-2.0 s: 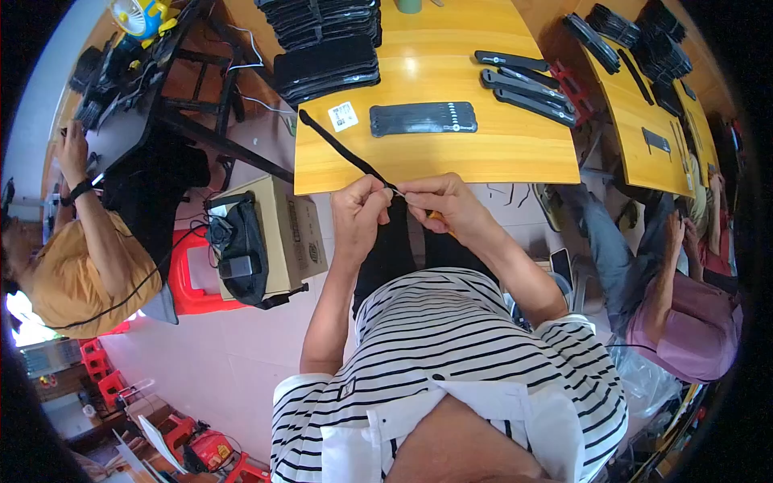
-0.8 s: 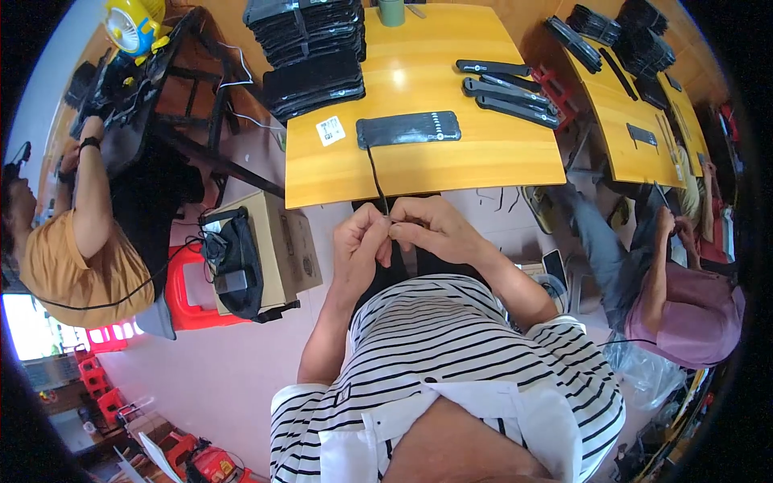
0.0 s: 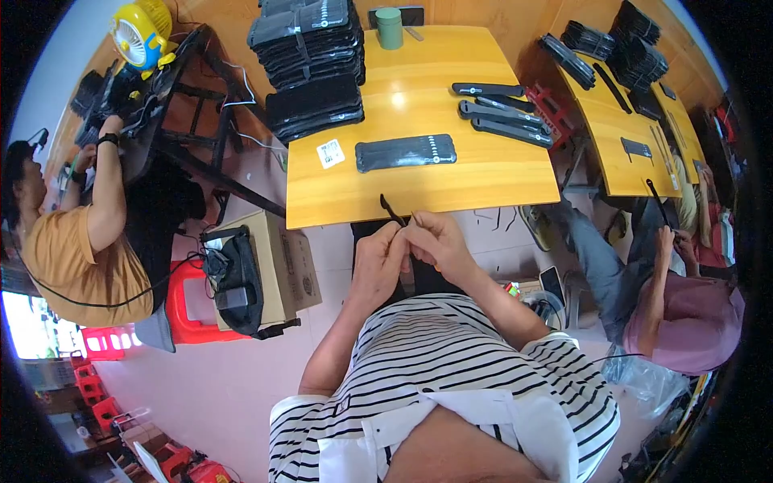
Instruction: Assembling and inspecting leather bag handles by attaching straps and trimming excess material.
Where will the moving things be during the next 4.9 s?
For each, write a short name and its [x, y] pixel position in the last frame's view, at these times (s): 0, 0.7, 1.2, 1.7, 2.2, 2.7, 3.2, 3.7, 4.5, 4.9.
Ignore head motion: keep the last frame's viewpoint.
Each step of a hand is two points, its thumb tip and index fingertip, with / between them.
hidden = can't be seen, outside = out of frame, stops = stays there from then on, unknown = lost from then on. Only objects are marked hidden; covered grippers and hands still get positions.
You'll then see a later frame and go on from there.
black strap with white logo: [393, 213] [555, 193] [508, 199] [504, 211] [500, 205] [418, 217] [420, 235] [422, 228] [407, 170] [408, 169]
black strap with white logo: [393, 213] [247, 234] [213, 193] [299, 205] [313, 204] stops
yellow-handled awl: hidden [566, 218] [543, 221] [538, 236] [530, 236] [510, 231] [489, 227] [493, 209] [468, 161] [468, 159]
left hand: [406, 234]/[403, 251] [234, 244]/[239, 263] [222, 223]/[226, 212] [323, 216]/[330, 218] [326, 218]/[342, 230] [403, 231]/[427, 247] [378, 236]/[388, 219] [378, 231]/[383, 224] [360, 171]/[357, 171] [362, 170]/[358, 170]
right hand: [409, 227]/[416, 244] [581, 172]/[585, 196] [556, 175]/[558, 197] [550, 189]/[551, 208] [535, 192]/[536, 208] [468, 246]/[467, 238] [472, 236]/[470, 224] [472, 218]/[472, 208] [453, 165]/[457, 168] [454, 163]/[457, 167]

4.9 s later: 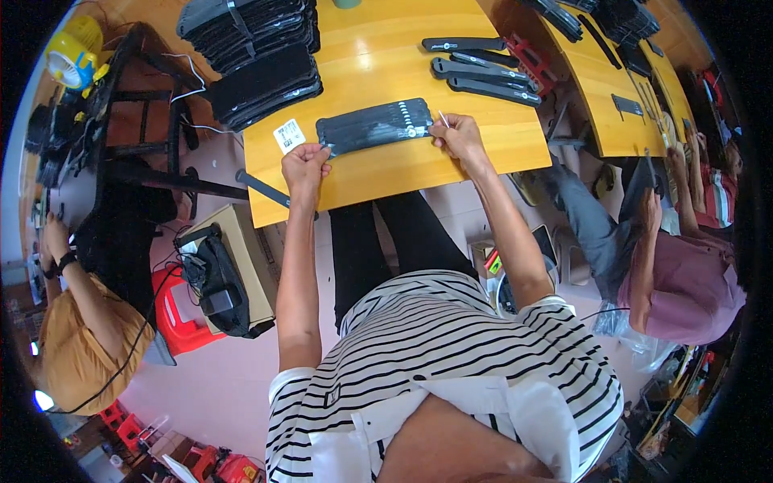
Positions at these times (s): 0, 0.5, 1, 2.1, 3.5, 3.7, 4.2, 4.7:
black strap with white logo: [271, 192] [271, 192] [271, 192] [271, 192] [326, 221] [342, 222] [380, 168] [382, 142]
yellow-handled awl: [447, 123] [446, 125] [444, 125] [441, 123] hidden hidden [450, 150] [446, 125]
right hand: [431, 129]/[435, 133] [431, 128]/[436, 132] [430, 131]/[434, 137] [429, 127]/[437, 133] [341, 228]/[342, 216] [390, 229]/[388, 226] [434, 159]/[438, 164] [432, 132]/[439, 134]

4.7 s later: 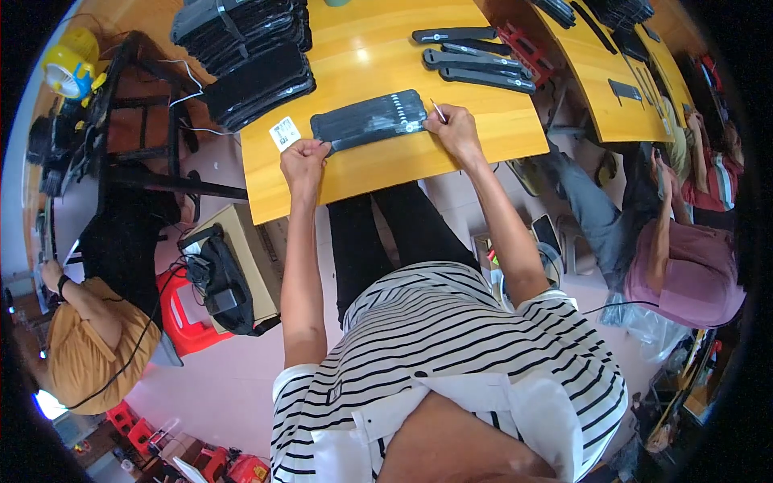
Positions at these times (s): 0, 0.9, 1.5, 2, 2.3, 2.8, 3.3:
yellow-handled awl: [441, 116] [440, 113] [438, 112] [439, 112] [438, 110] [475, 105] [462, 106]
left hand: [328, 144]/[323, 146] [326, 144]/[322, 147] [325, 144]/[319, 146] [326, 142]/[320, 147] [323, 142]/[314, 146] [297, 128]/[305, 142] [322, 112]/[311, 132]
right hand: [426, 123]/[434, 125] [425, 121]/[431, 122] [423, 121]/[430, 123] [425, 121]/[431, 123] [425, 121]/[431, 120] [470, 107]/[475, 108] [466, 108]/[472, 109]

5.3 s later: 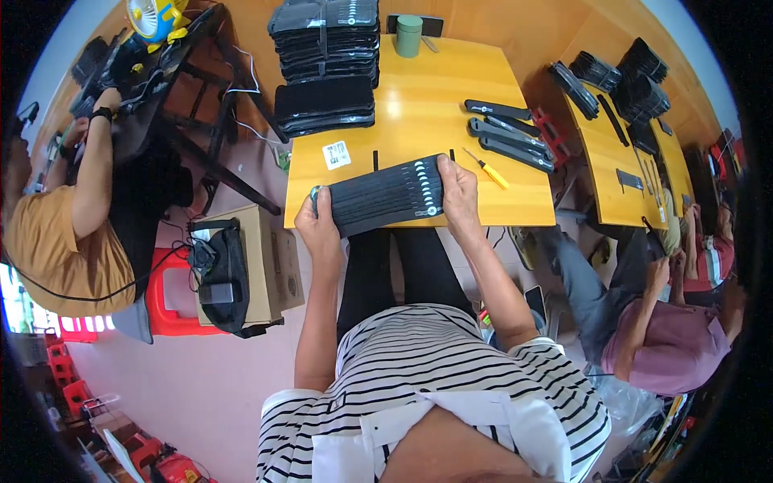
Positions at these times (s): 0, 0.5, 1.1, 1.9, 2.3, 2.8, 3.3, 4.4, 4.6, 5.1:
fanned set of black straps: [382, 197] [369, 187] [324, 100] [321, 92] stops
bundle of black straps: [498, 110] [498, 110] [498, 110] [498, 110] [498, 110] [490, 109] [493, 95] [426, 181] [415, 178] [388, 197]
plain black strap: [517, 124] [517, 124] [517, 124] [517, 124] [517, 124] [517, 124] [517, 124] [494, 116] [495, 109] [505, 116]
left hand: [322, 189]/[333, 188] [302, 174]/[319, 173] [262, 99]/[266, 104] [271, 87]/[268, 90] [258, 87]/[253, 97] [263, 158]/[264, 156] [498, 151]/[496, 135] [426, 172]/[429, 171] [420, 170]/[419, 167] [334, 176]/[364, 182]
right hand: [442, 157]/[429, 175] [429, 153]/[417, 168] [370, 78]/[372, 89] [360, 75]/[369, 78] [382, 72]/[383, 78] [515, 111]/[508, 99] [514, 109]/[507, 97] [516, 120]/[508, 110] [501, 119]/[497, 105] [438, 211]/[425, 193]

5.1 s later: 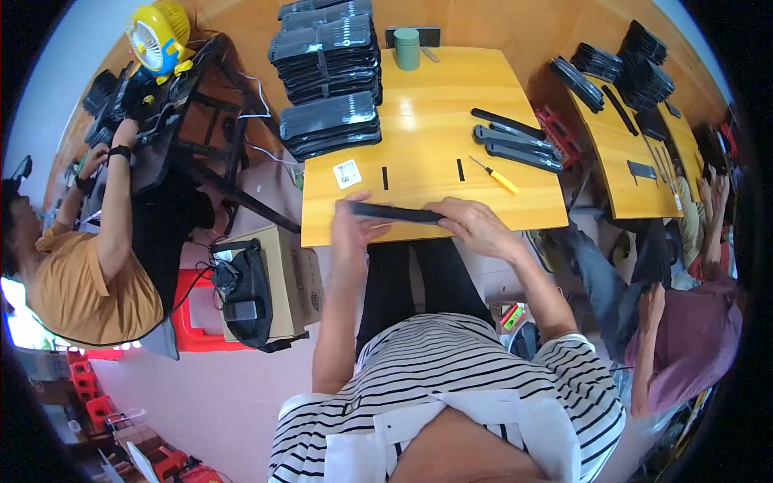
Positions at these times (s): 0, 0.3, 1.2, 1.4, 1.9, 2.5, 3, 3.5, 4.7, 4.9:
yellow-handled awl: [496, 176] [496, 176] [481, 174] [435, 210] [383, 250] [384, 251] [399, 267] [403, 272] [396, 253] [394, 249]
bundle of black straps: [396, 214] [410, 268] [332, 216] [323, 214] [296, 221] [293, 226] [287, 230] [291, 254] [338, 213] [342, 211]
left hand: [344, 198]/[373, 200] [385, 268]/[399, 270] [354, 238]/[361, 224] [351, 229]/[359, 219] [338, 229]/[335, 217] [338, 230]/[332, 220] [338, 232]/[331, 220] [354, 235]/[342, 221] [356, 230]/[367, 227] [363, 233]/[373, 225]
right hand: [445, 223]/[432, 207] [458, 245]/[440, 237] [483, 181]/[479, 175] [444, 218]/[432, 214] [391, 249]/[365, 229] [388, 253]/[364, 229] [385, 252]/[362, 228] [388, 252]/[368, 225] [402, 254]/[375, 235] [403, 251]/[378, 234]

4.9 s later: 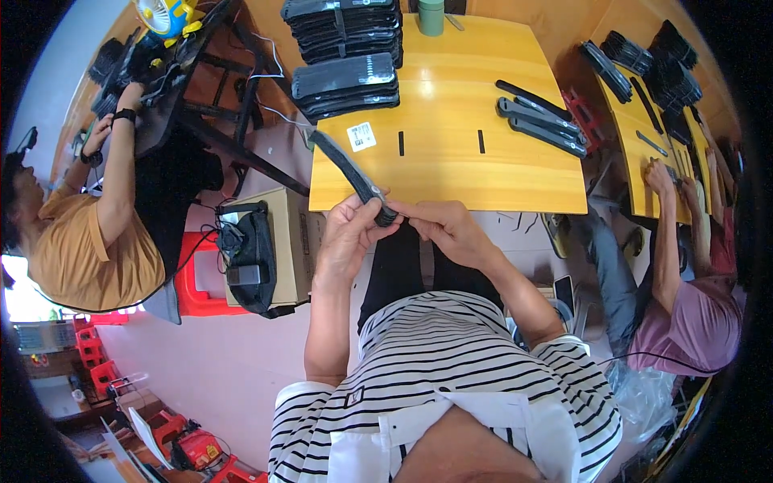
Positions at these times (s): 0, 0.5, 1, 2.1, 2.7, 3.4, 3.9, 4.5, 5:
yellow-handled awl: [408, 220] [450, 243] [431, 227] [464, 217] [551, 85] [611, 86] [606, 149] [540, 204] [523, 197]
bundle of black straps: [354, 175] [381, 180] [382, 187] [428, 209] [470, 233] [348, 196] [347, 175] stops
black strap with white logo: hidden hidden hidden hidden [511, 126] [544, 44] [522, 143] [484, 182] [451, 209]
left hand: [375, 200]/[387, 192] [391, 211]/[404, 198] [399, 212]/[408, 201] [434, 244]/[443, 230] [439, 292]/[459, 274] [377, 229]/[381, 214] [367, 186]/[375, 201] [446, 191]/[439, 158] [410, 213]/[410, 214]
right hand: [417, 223]/[392, 201] [428, 231]/[405, 212] [428, 226]/[409, 207] [452, 215]/[454, 217] [535, 83]/[538, 89] [611, 65]/[607, 64] [595, 124]/[589, 121] [528, 183]/[524, 175] [505, 206]/[500, 196]

